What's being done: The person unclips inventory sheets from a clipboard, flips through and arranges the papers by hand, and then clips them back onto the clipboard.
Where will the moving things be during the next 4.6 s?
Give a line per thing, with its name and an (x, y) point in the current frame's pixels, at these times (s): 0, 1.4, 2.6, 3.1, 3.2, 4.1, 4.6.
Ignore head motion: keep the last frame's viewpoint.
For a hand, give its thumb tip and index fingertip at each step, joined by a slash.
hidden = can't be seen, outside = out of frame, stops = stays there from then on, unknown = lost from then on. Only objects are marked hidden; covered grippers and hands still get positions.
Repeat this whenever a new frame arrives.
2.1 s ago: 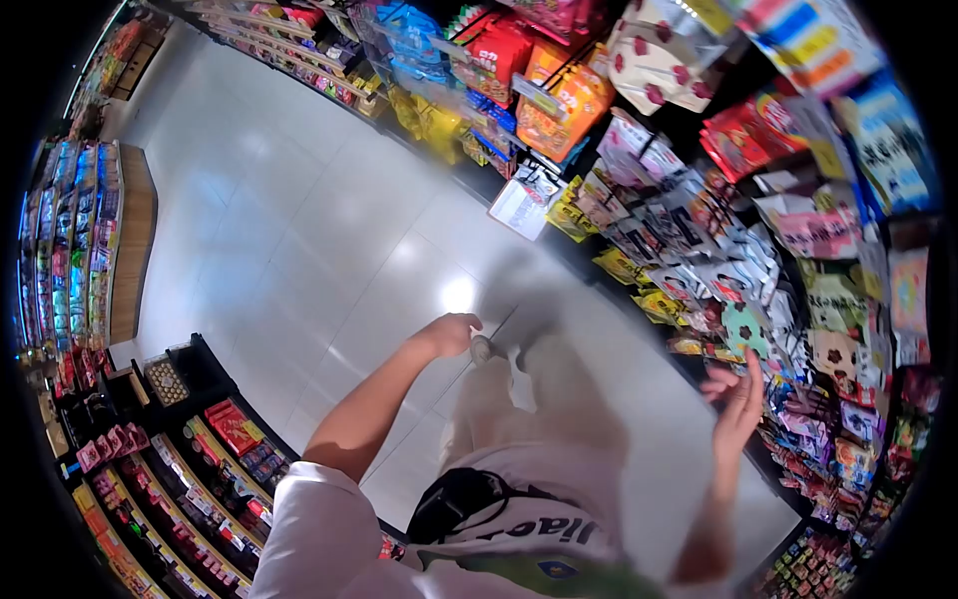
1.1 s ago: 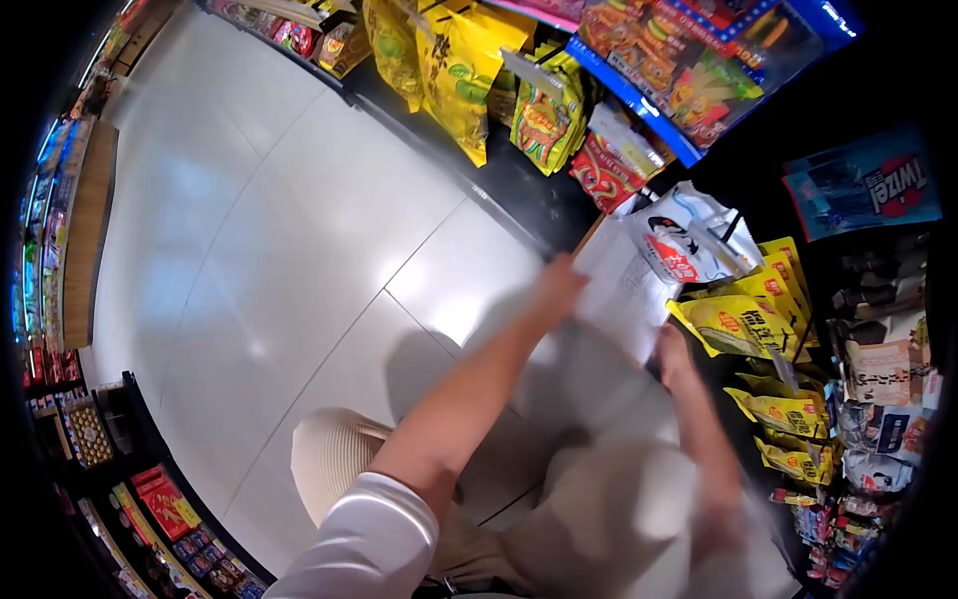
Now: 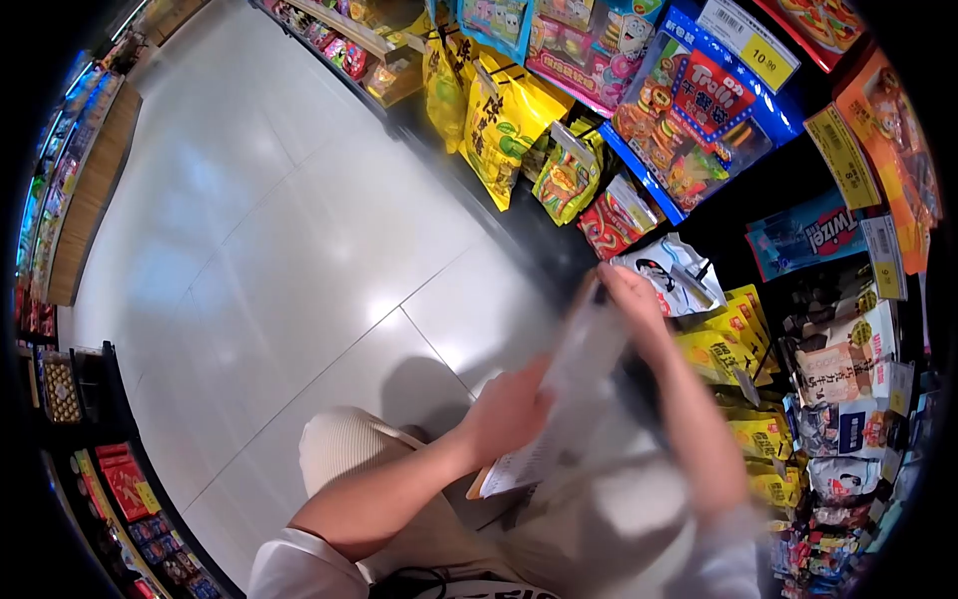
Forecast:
wooden clipboard: (557, 389) (610, 382) (655, 484) (641, 515) (642, 514) (641, 505) (633, 500)
filled-in inventory sheet: (560, 391) (613, 392) (659, 491) (646, 518) (646, 517) (644, 509) (637, 502)
left hand: (554, 388)/(545, 372) (524, 366)/(536, 321) (607, 470)/(623, 440) (608, 493)/(616, 456) (610, 491)/(617, 447) (625, 497)/(644, 442) (621, 501)/(638, 442)
right hand: (603, 268)/(601, 294) (601, 332)/(601, 325) (722, 444)/(753, 403) (710, 469)/(727, 444) (711, 469)/(727, 445) (723, 471)/(738, 442) (724, 465)/(739, 433)

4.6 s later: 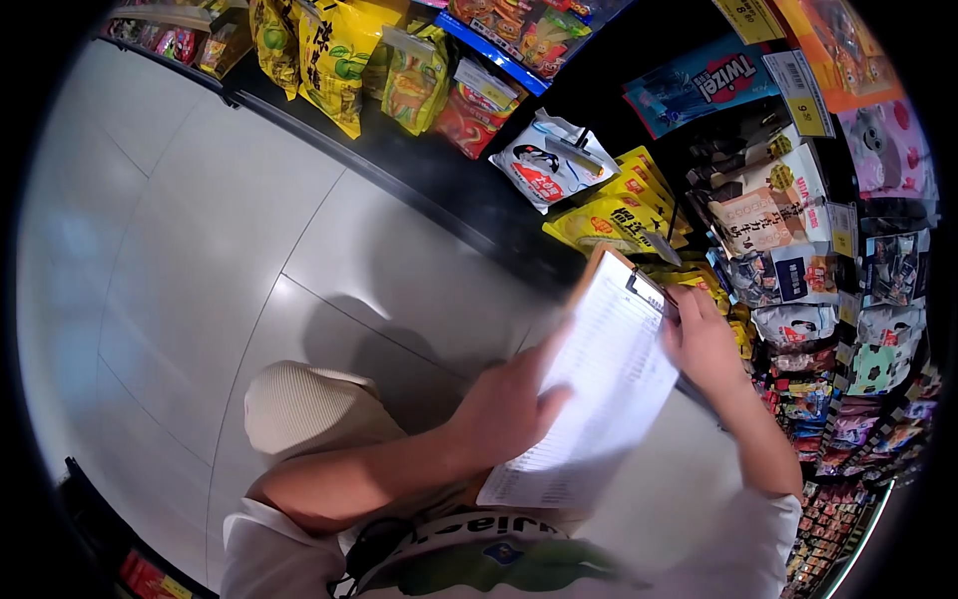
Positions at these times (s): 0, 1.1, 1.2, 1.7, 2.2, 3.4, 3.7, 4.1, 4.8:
wooden clipboard: (584, 386) (587, 390) (588, 387) (604, 387) (612, 377) (617, 370) (602, 367) (588, 362) (593, 346)
filled-in inventory sheet: (590, 388) (592, 392) (594, 389) (608, 389) (615, 381) (624, 384) (621, 380) (606, 376) (595, 370)
left hand: (570, 391)/(565, 322) (570, 390)/(566, 322) (569, 387)/(565, 320) (576, 395)/(582, 325) (577, 386)/(574, 319) (565, 407)/(562, 361) (559, 400)/(560, 351) (540, 448)/(513, 386) (500, 469)/(470, 434)
right hand: (669, 325)/(674, 289) (650, 328)/(663, 320) (651, 324)/(666, 314) (670, 331)/(683, 326) (676, 315)/(689, 285) (680, 286)/(681, 270) (675, 281)/(676, 263) (661, 276)/(662, 261) (657, 277)/(663, 249)

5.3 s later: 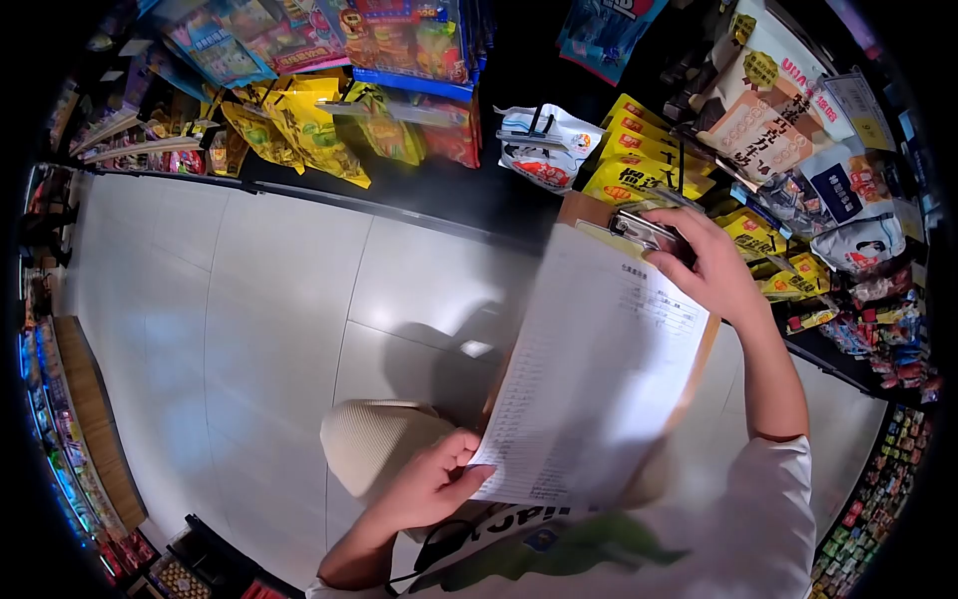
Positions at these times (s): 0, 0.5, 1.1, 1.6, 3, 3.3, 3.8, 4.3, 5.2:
wooden clipboard: (602, 347) (621, 405) (626, 412) (644, 422) (625, 420) (626, 413) (639, 401) (638, 405) (650, 404)
filled-in inventory sheet: (594, 367) (486, 362) (482, 124) (579, 174) (687, 206) (697, 218) (671, 225) (668, 231) (692, 224)
stack of blank inventory sheets: hidden hidden hidden hidden (503, 259) (441, 235) (253, 272) (264, 251) (474, 224)
left hand: (483, 474)/(483, 460) (367, 435)/(372, 422) (376, 330)/(372, 275) (443, 361)/(444, 326) (460, 304)/(494, 284) (333, 279)/(359, 252) (248, 315)/(288, 297) (294, 295)/(330, 277) (377, 273)/(397, 248)
right hand: (655, 259)/(652, 220) (664, 312)/(659, 276) (672, 346)/(680, 297) (752, 296)/(725, 233) (763, 241)/(732, 220) stops

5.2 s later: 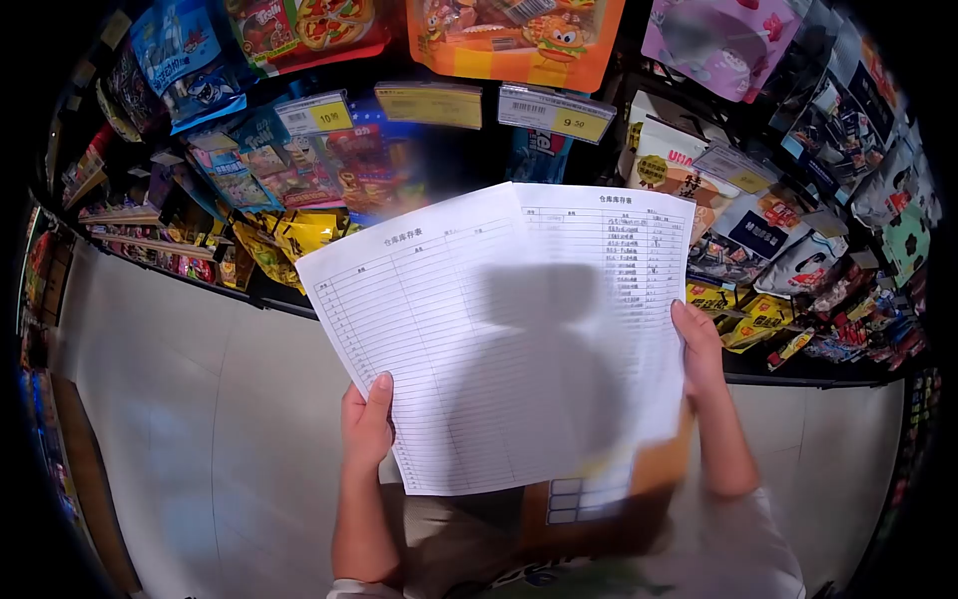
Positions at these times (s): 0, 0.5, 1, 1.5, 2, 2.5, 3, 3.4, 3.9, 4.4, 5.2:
wooden clipboard: (611, 457) (603, 460) (602, 460) (600, 469) (588, 469) (590, 471) (593, 471) (591, 472) (588, 479) (595, 485) (574, 485)
filled-in inventory sheet: (621, 307) (642, 305) (650, 300) (643, 310) (653, 294) hidden hidden hidden (561, 310) (642, 300) (514, 376)
stack of blank inventory sheets: (449, 337) (528, 343) (554, 338) (529, 340) (555, 349) (544, 350) (487, 352) (403, 328) (417, 343) (471, 369) (493, 382)
single blank inventory sheet: hidden hidden hidden hidden (557, 348) (567, 349) (572, 339) (590, 330) (617, 335) (693, 300) (577, 366)
left hand: (380, 376)/(394, 358) (460, 364)/(471, 349) (491, 360)/(506, 348) (470, 352)/(486, 342) (491, 362)/(507, 353) (498, 365)/(514, 355) (458, 356)/(488, 356) (335, 346)/(350, 330) (342, 343)/(357, 329) (394, 352)/(402, 330) (486, 381)/(509, 378)
right hand: (677, 301)/(651, 298) (665, 305)/(640, 304) (657, 313)/(633, 309) (658, 315)/(636, 305) (651, 324)/(644, 288) (644, 326)/(651, 327) (653, 322)/(654, 325) (665, 314)/(653, 303) (673, 310)/(658, 296) (687, 305)/(662, 290) (652, 328)/(635, 315)

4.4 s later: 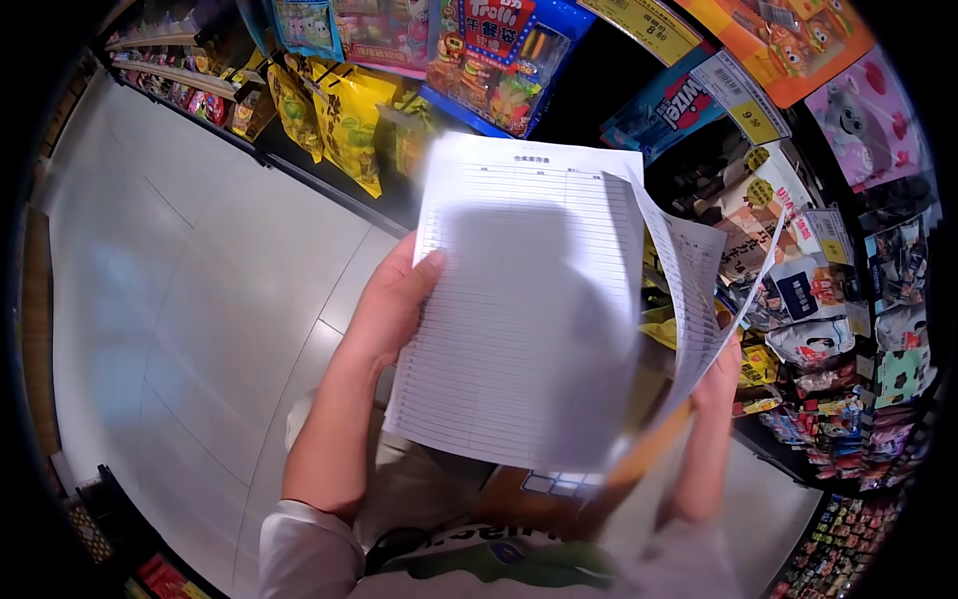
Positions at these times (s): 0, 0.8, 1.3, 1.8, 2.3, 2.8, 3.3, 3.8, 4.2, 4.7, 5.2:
wooden clipboard: (591, 464) (579, 459) (593, 453) (603, 445) (606, 450) (613, 424) (602, 458) (612, 478) stops
filled-in inventory sheet: (689, 299) (543, 322) hidden hidden hidden hidden hidden hidden hidden hidden hidden
stack of blank inventory sheets: (521, 299) (531, 321) (596, 331) (606, 342) (631, 359) (491, 130) (490, 171) (580, 164) (640, 256) (598, 277) (590, 286)
single blank inventory sheet: (733, 322) (613, 337) (611, 333) (609, 343) (631, 359) (491, 130) (490, 171) (580, 164) (640, 256) (598, 277) (590, 286)
left hand: (444, 249)/(452, 228) (536, 319)/(556, 324) (519, 302)/(539, 292) (560, 339)/(550, 265) (593, 385)/(595, 355) (438, 249)/(415, 208) (438, 254)/(420, 217) (504, 252)/(493, 212) (585, 257)/(590, 238) (563, 274)/(564, 261) (565, 279)/(562, 269)
right hand: (728, 323)/(708, 300) (701, 330)/(684, 311) (695, 317)/(689, 323) (673, 321)/(686, 293) (702, 334)/(699, 315) (648, 387)/(662, 328) (638, 404)/(641, 376) (717, 390)/(730, 293) (681, 302)/(681, 286) (620, 306)/(621, 298) (619, 300)/(622, 288)

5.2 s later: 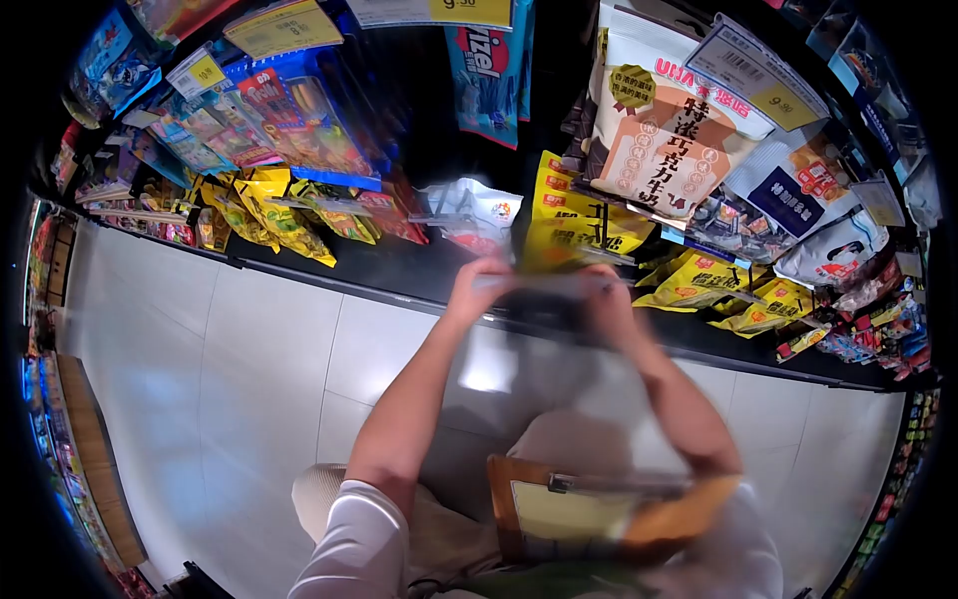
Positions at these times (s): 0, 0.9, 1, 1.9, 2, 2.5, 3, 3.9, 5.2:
stack of blank inventory sheets: (545, 283) (551, 272) (548, 269) (549, 265) (550, 266) (546, 266) (548, 271) (551, 270) (377, 250)
single blank inventory sheet: (545, 283) (551, 272) (548, 269) (549, 265) (550, 266) (546, 266) (548, 271) (551, 270) (377, 250)
left hand: (515, 285)/(509, 276) (515, 278)/(513, 263) (516, 279)/(513, 266) (515, 274)/(511, 258) (513, 275)/(511, 259) (514, 274)/(512, 257) (512, 271)/(508, 256) (516, 277)/(513, 264) (279, 262)/(299, 264)
right hand: (583, 286)/(583, 272) (584, 279)/(587, 265) (581, 281)/(584, 266) (581, 283)/(583, 269) (581, 282)/(584, 268) (580, 284)/(584, 268) (580, 280)/(584, 263) (583, 285)/(588, 269) (668, 361)/(650, 351)

